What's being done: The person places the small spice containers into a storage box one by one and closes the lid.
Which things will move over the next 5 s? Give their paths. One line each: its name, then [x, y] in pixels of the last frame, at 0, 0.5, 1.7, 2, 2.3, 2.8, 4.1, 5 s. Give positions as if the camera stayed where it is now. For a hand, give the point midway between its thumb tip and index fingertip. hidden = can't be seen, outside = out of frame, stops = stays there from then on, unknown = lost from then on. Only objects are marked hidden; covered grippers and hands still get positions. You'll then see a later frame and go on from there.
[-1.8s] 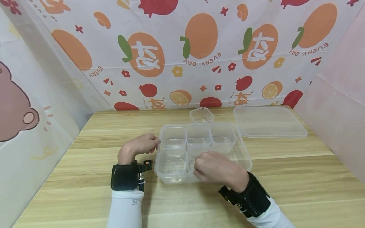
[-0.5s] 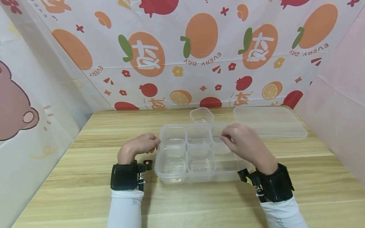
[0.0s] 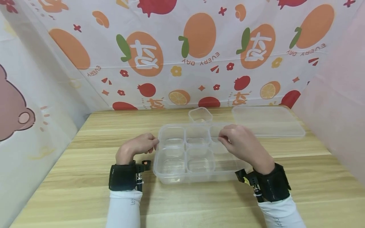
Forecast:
right hand: [210, 140] [210, 135] [204, 117] stops

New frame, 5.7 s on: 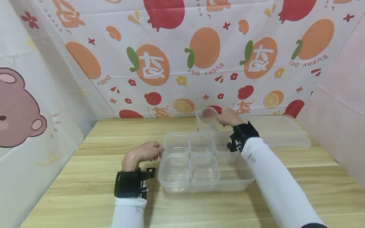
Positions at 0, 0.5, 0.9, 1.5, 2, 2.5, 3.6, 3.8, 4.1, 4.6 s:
small clear plastic container: [208, 120] [210, 115] [212, 114] [212, 115] [215, 116] [215, 117] [221, 122] [221, 123] [223, 126] [227, 134]
right hand: [209, 119] [214, 115] [215, 112] [219, 113] [224, 114] [223, 115] [228, 119] [229, 120] [231, 123] [233, 129]

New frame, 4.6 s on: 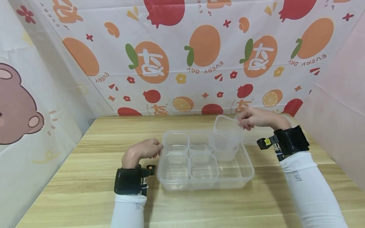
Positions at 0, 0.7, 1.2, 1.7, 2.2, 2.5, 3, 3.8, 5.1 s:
small clear plastic container: [226, 133] [230, 141] [231, 144] [233, 148] [235, 150] [236, 151] [235, 156] [233, 161] [231, 163]
right hand: [233, 127] [234, 133] [235, 135] [236, 138] [237, 140] [238, 142] [237, 145] [234, 150] [233, 153]

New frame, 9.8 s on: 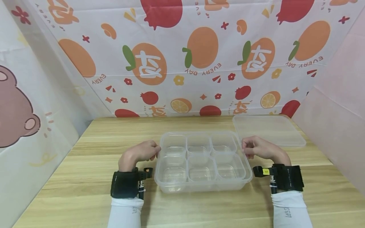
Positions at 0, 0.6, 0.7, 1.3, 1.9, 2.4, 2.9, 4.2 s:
right hand: [235, 153] [242, 137] [243, 137] [247, 139] [247, 144] [247, 144] [247, 143] [248, 140]

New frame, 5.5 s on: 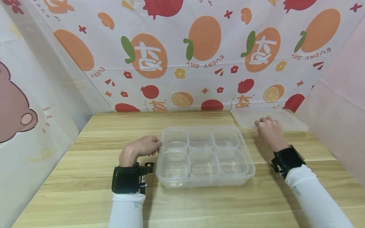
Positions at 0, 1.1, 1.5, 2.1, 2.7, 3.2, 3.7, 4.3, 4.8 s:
large translucent rectangular lid: [269, 119] [266, 115] [261, 111] [251, 110] [246, 114] [240, 117] [232, 120] [222, 125] [218, 126]
left hand: [149, 150] [149, 150] [149, 150] [150, 149] [149, 139] [152, 122] [157, 117] [170, 122] [167, 123]
right hand: [250, 126] [242, 124] [235, 125] [225, 130] [219, 136] [213, 140] [203, 143] [194, 152] [190, 155]

